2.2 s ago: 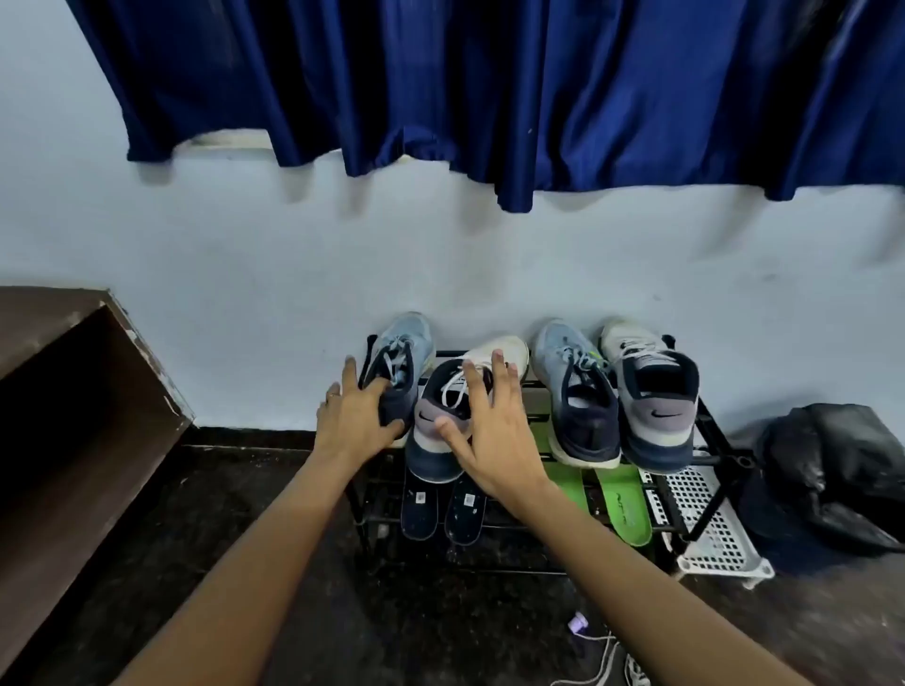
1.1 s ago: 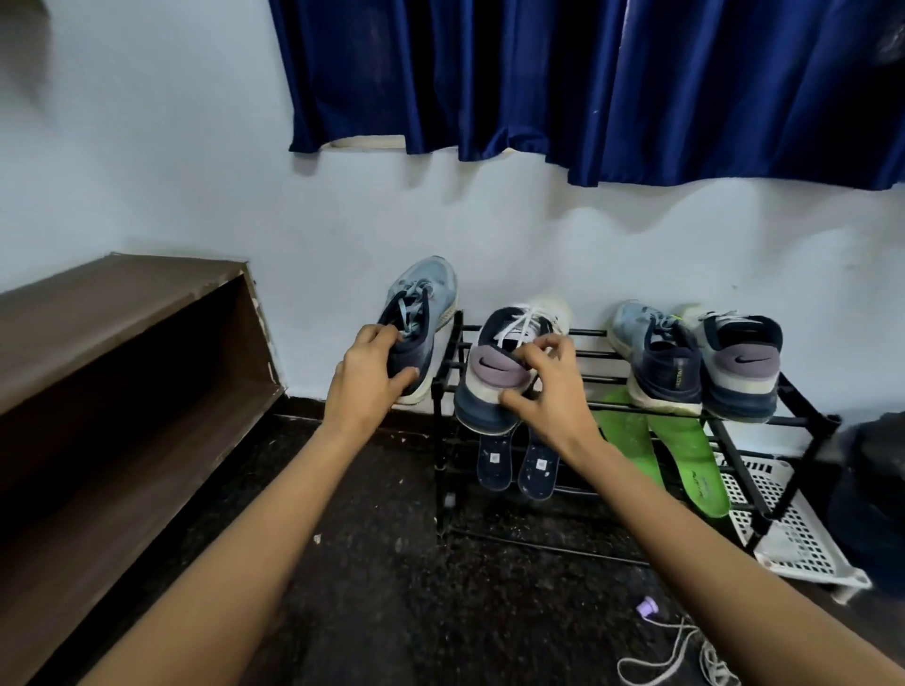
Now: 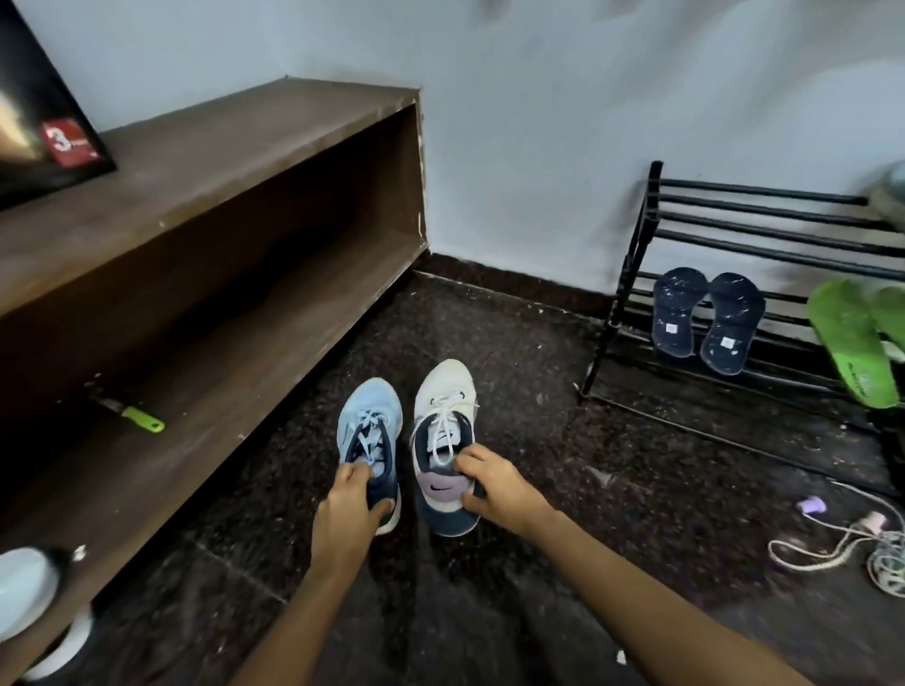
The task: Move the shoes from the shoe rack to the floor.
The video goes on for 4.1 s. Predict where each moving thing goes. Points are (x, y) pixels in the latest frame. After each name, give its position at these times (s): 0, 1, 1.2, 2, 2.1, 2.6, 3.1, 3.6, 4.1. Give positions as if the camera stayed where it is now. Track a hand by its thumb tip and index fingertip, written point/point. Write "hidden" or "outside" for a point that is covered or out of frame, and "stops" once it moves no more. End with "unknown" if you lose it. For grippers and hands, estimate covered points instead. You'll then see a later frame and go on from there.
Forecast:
light blue sneaker: (369, 446) (368, 470) stops
white and navy sneaker: (445, 446) (442, 482) stops
light blue sneaker with green tag: (891, 195) (891, 195) (891, 195) outside outside outside (607, 134) (484, 294) (487, 397)
white and navy sneaker: outside outside outside outside outside outside (709, 143) (543, 290) (535, 403)
left hand: (391, 498)/(371, 478) (469, 444)/(445, 409) (574, 358)/(550, 320) outside outside outside (660, 172)/(645, 146) (520, 331)/(510, 320) (515, 436)/(505, 427)
right hand: (468, 492)/(462, 477) (540, 406)/(536, 374) (669, 309)/(671, 276) outside outside outside (753, 158)/(786, 114) (562, 333)/(568, 309) (554, 438)/(556, 419)

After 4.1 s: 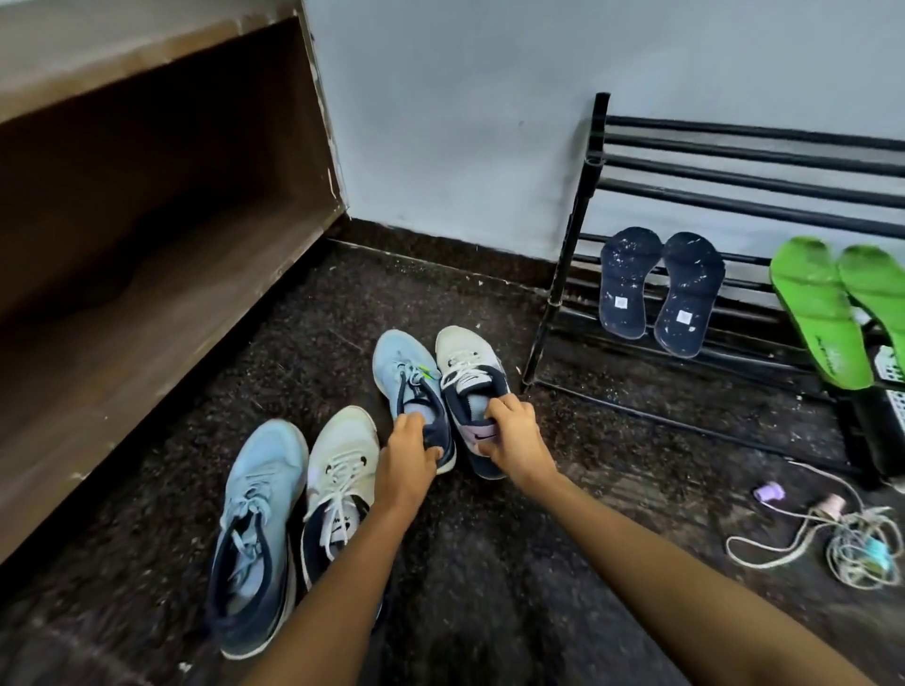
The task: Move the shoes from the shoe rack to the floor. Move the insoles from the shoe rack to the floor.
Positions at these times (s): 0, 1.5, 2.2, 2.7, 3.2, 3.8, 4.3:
light blue sneaker with green tag: (413, 392) (403, 408) stops
navy insole: (626, 281) (638, 278) (625, 297) (610, 390) (565, 514) (568, 503) (568, 503)
navy insole: (689, 293) (700, 293) (706, 309) (709, 417) (653, 540) (666, 562) (666, 562)
green insole: (880, 290) (880, 290) (880, 290) (880, 290) (880, 290) (880, 290) outside
left hand: (437, 447)/(424, 437) (623, 316)/(604, 338) (609, 343)/(602, 335) (602, 456)/(590, 446) (561, 584)/(554, 571) (593, 529)/(567, 514) (822, 396)/(788, 396)
right hand: (484, 445)/(486, 422) (686, 346)/(679, 360) (698, 362)/(698, 360) (703, 493)/(702, 483) (657, 604)/(654, 593) (715, 549)/(712, 556) outside

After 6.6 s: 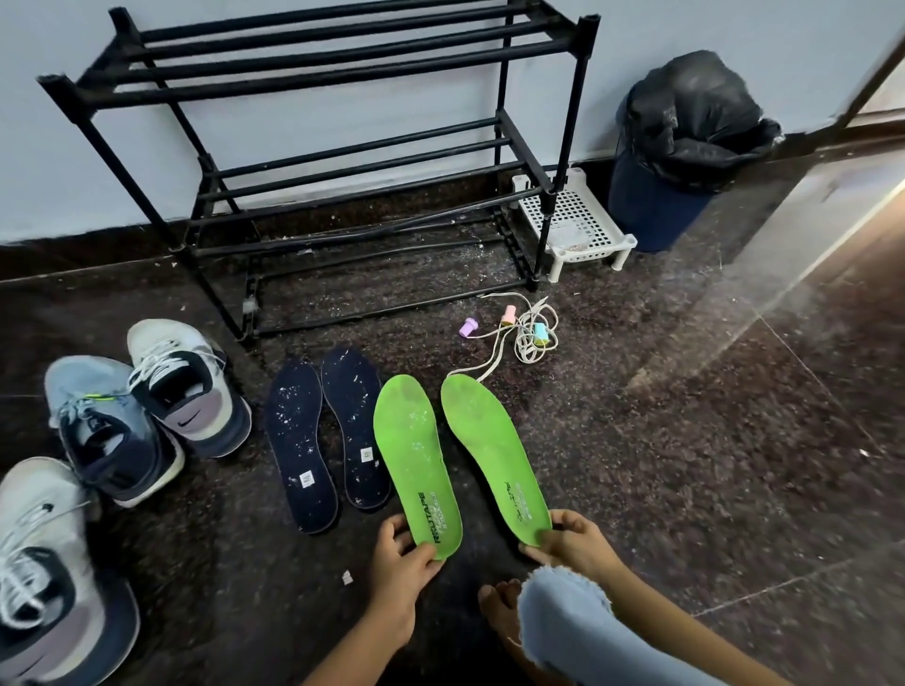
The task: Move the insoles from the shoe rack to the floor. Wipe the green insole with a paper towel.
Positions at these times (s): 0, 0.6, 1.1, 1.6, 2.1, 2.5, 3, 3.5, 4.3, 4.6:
green insole: (417, 464) (419, 426) (419, 418) (405, 402) stops
green insole: (496, 455) (477, 402) (470, 396) (483, 388) stops
white plastic basket: (571, 222) (571, 222) (571, 222) (571, 222) (571, 222) (574, 211) (593, 246) (624, 317) (621, 397) (617, 396)
left hand: (433, 547)/(416, 518) (434, 496)/(419, 473) (431, 488)/(414, 465) (465, 392)/(444, 372) (513, 328)/(502, 312) (511, 321)/(507, 306) (523, 329)/(519, 314) (551, 360)/(544, 345) (519, 445)/(509, 426) (499, 452)/(480, 432)
right hand: (534, 550)/(534, 528) (506, 483)/(512, 467) (502, 477)/(509, 462) (532, 381)/(544, 375) (580, 303)/(589, 288) (591, 279)/(585, 258) (605, 315)/(603, 293) (634, 405)/(637, 390) (635, 498)/(619, 488) (621, 436)/(611, 428)

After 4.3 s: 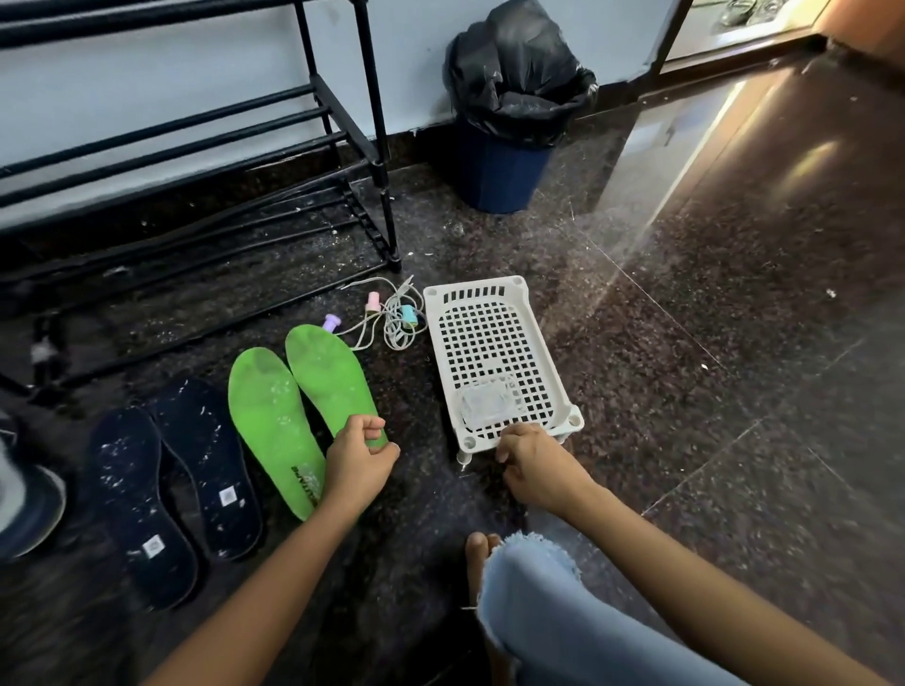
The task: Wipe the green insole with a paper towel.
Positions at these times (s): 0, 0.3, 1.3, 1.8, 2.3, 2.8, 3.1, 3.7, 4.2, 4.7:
green insole: (335, 385) (335, 385) (335, 385) (334, 394) (325, 387) (318, 373) (298, 324) (140, 255) hidden hidden
white paper towel: (488, 402) (488, 402) (471, 405) (471, 406) (480, 401) (501, 351) (444, 346) (293, 293) hidden hidden
left hand: (393, 443)/(381, 424) (376, 454)/(354, 438) (365, 462)/(333, 454) (345, 449)/(352, 446) (351, 436)/(350, 417) (352, 427)/(337, 391) (293, 366)/(337, 362) (151, 308)/(238, 300) outside unknown
right hand: (514, 465)/(500, 459) (492, 407)/(483, 401) (479, 408)/(486, 407) (486, 406)/(484, 405) (498, 397)/(492, 403) (519, 337)/(520, 342) (446, 347)/(461, 334) (313, 293)/(309, 281) unknown

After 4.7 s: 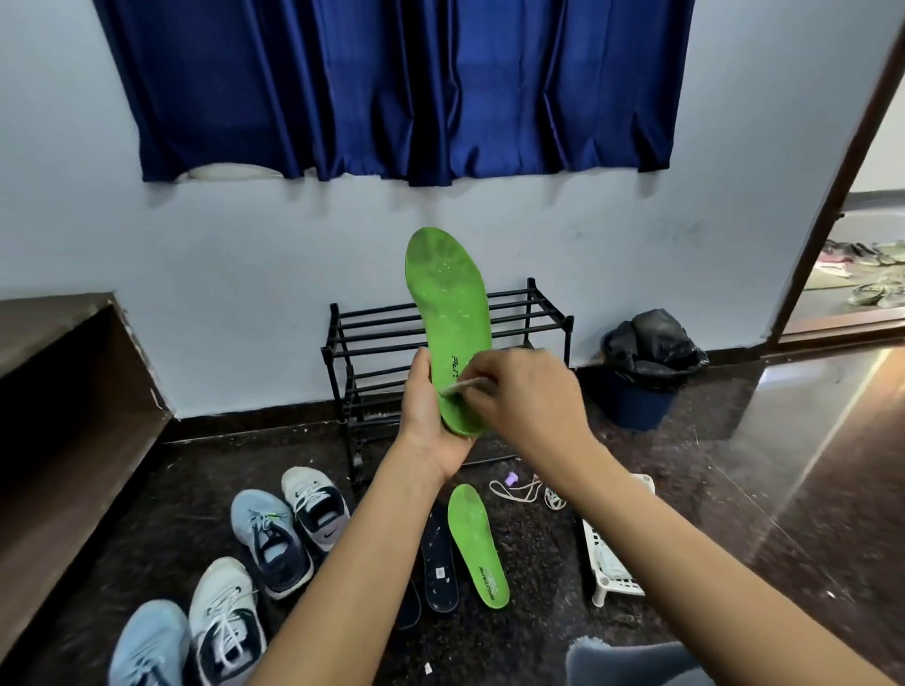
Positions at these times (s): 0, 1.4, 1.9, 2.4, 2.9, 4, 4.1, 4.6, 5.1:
green insole: (452, 325) (463, 354) (480, 351) (525, 363) (525, 348) (471, 359) (475, 357) (458, 352) (443, 348)
white paper towel: (461, 388) (473, 469) (506, 471) (544, 462) (540, 458) (496, 479) (494, 469) (481, 461) (469, 452)
left hand: (435, 350)/(480, 355) (453, 383)/(511, 392) (475, 383)/(526, 390) (516, 390)/(566, 396) (512, 379)/(564, 387) (457, 370)/(520, 390) (459, 371)/(526, 392) (444, 367)/(508, 385) (430, 356)/(495, 378)
right hand: (463, 376)/(458, 367) (487, 474)/(471, 469) (515, 468)/(497, 468) (561, 463)/(536, 462) (558, 464)/(537, 465) (511, 478)/(487, 475) (511, 468)/(487, 470) (498, 468)/(476, 470) (483, 469)/(465, 465)

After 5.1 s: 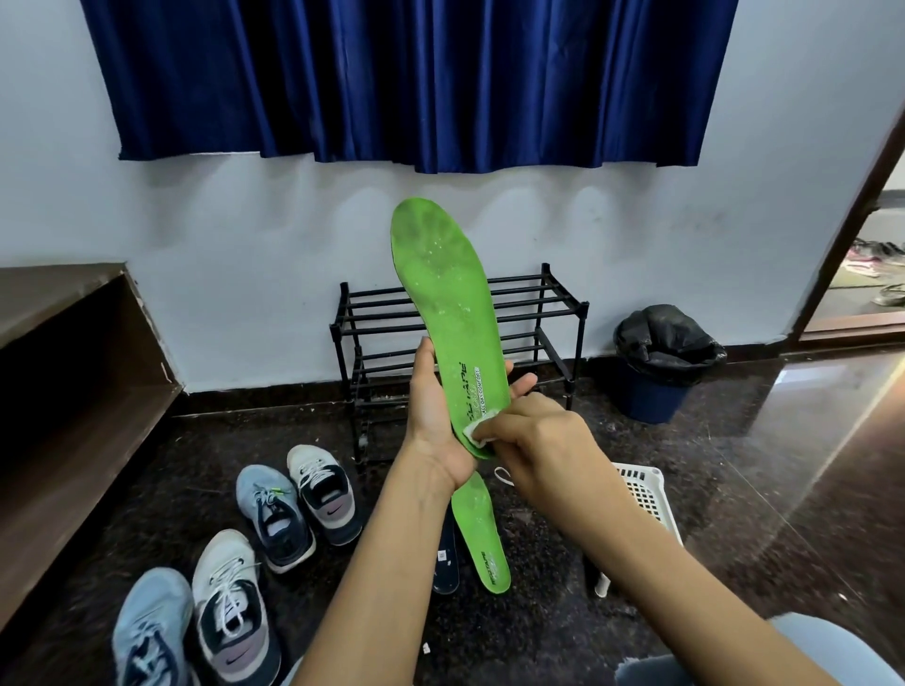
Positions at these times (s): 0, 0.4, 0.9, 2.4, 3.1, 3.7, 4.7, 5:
green insole: (454, 322) (450, 318) (468, 329) (455, 330) (474, 330) (462, 333) (486, 342) (463, 332)
white paper towel: (478, 429) (471, 423) (476, 416) (486, 447) (501, 424) (500, 445) (497, 418) (483, 433)
left hand: (441, 329)/(508, 354) (434, 328)/(508, 357) (451, 335)/(532, 369) (439, 331)/(508, 362) (455, 338)/(523, 370) (449, 335)/(516, 365) (464, 340)/(551, 380) (442, 336)/(523, 361)
right hand: (492, 446)/(473, 442) (487, 435)/(466, 433) (490, 429)/(468, 427) (503, 458)/(479, 457) (524, 434)/(498, 440) (523, 444)/(497, 452) (515, 433)/(491, 428) (501, 439)/(479, 434)

